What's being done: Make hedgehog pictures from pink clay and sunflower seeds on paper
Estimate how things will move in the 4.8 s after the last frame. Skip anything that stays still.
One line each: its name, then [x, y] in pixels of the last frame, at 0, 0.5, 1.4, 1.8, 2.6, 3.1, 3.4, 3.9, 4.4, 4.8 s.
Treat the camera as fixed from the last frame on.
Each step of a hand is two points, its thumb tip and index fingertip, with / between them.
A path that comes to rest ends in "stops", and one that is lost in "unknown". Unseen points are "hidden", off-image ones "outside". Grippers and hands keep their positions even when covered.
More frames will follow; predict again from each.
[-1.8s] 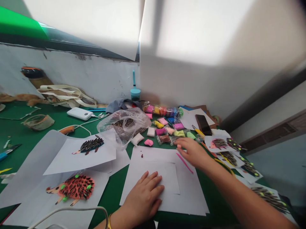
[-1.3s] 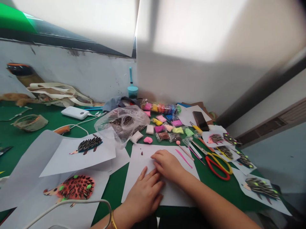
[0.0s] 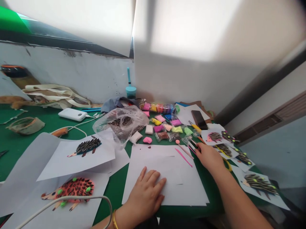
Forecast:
white marker with blue end: [194, 146] [199, 146] [168, 163] [176, 170] [175, 166] [178, 169] [204, 154] [189, 150] [176, 159] [172, 162]
small marker cap: hidden hidden [155, 166] [161, 173] [160, 171] [163, 174] [151, 162] [164, 182] [163, 181] [156, 173]
small white paper sheet: [165, 170] [171, 167] [167, 169] [167, 169] [167, 169] [167, 169] [167, 169] [170, 165] [165, 165] [164, 165]
left hand: [164, 197]/[166, 181] [169, 199]/[170, 179] [158, 169]/[158, 164] [161, 178]/[156, 178] [162, 176]/[158, 175] [164, 177]/[160, 180] [153, 164]/[150, 174] [165, 187]/[167, 182] [165, 184]/[167, 180] [155, 176]/[156, 175]
right hand: [197, 149]/[196, 148] [208, 146]/[206, 145] [169, 165]/[167, 163] [169, 164]/[169, 172] [168, 162]/[169, 168] [170, 164]/[171, 171] [194, 147]/[196, 156] [184, 145]/[183, 147] [171, 158]/[170, 157] [168, 162]/[166, 161]

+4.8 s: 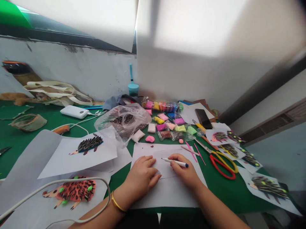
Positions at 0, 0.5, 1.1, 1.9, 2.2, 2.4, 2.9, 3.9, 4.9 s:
right hand: [172, 161]/[169, 160] [169, 165]/[165, 164] [168, 165]/[164, 164] [167, 165]/[164, 164] [168, 164]/[165, 164] [170, 162]/[167, 163] [171, 160]/[168, 161] [168, 166]/[164, 165] [169, 166]/[165, 165]

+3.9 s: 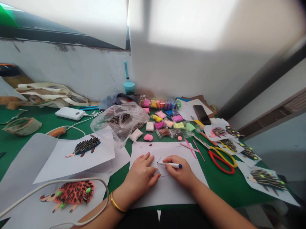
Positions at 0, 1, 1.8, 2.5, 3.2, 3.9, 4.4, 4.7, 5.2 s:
white marker with blue end: [170, 165] [170, 164] [171, 163] [171, 164] [172, 164] [176, 163] [178, 162] [175, 159] [173, 159]
right hand: [167, 164]/[163, 163] [168, 164]/[164, 163] [169, 163]/[165, 163] [168, 164]/[165, 164] [169, 163]/[166, 164] [173, 161]/[171, 164] [175, 160]/[173, 162] [172, 158]/[169, 159] [170, 159]/[167, 158]

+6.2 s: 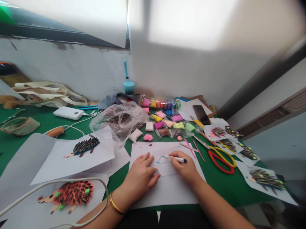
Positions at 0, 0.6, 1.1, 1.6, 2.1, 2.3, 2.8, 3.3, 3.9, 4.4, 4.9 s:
white marker with blue end: [175, 158] [175, 159] [177, 161] [180, 162] [179, 164] [178, 163] [179, 164] [174, 159] [173, 158] [178, 155] [186, 156]
right hand: [172, 157]/[169, 158] [172, 157]/[170, 158] [174, 159]/[172, 162] [176, 159]/[174, 162] [175, 161]/[172, 163] [175, 161]/[172, 164] [176, 162]/[173, 164] [170, 159]/[167, 157] [170, 158]/[167, 156] [175, 154]/[172, 152] [183, 155]/[180, 153]

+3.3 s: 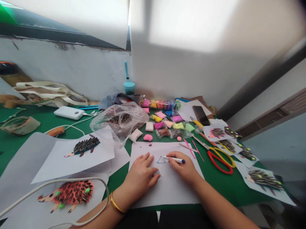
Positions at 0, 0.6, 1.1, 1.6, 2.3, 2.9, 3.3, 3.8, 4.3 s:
white marker with blue end: [174, 159] [172, 158] [178, 155] [186, 156] [193, 164] [179, 167] [181, 166] [192, 164] [194, 163]
right hand: [170, 159]/[167, 157] [169, 158]/[166, 156] [174, 154]/[172, 153] [182, 155]/[180, 154] [189, 161]/[186, 162] [175, 166]/[172, 164] [177, 165]/[174, 164] [188, 162]/[185, 161] [190, 161]/[187, 159]

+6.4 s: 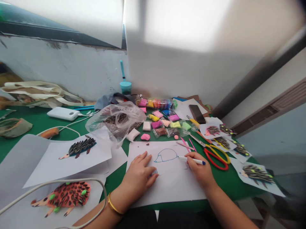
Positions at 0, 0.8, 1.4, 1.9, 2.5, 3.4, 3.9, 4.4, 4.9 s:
white marker with blue end: [192, 160] [192, 160] [186, 166] [181, 164] [180, 163] stops
right hand: [188, 157]/[186, 158] [188, 157]/[185, 158] [183, 164]/[180, 160] [177, 162]/[174, 160] [176, 162]/[173, 160] [175, 162]/[173, 161] [176, 163]/[173, 163] stops

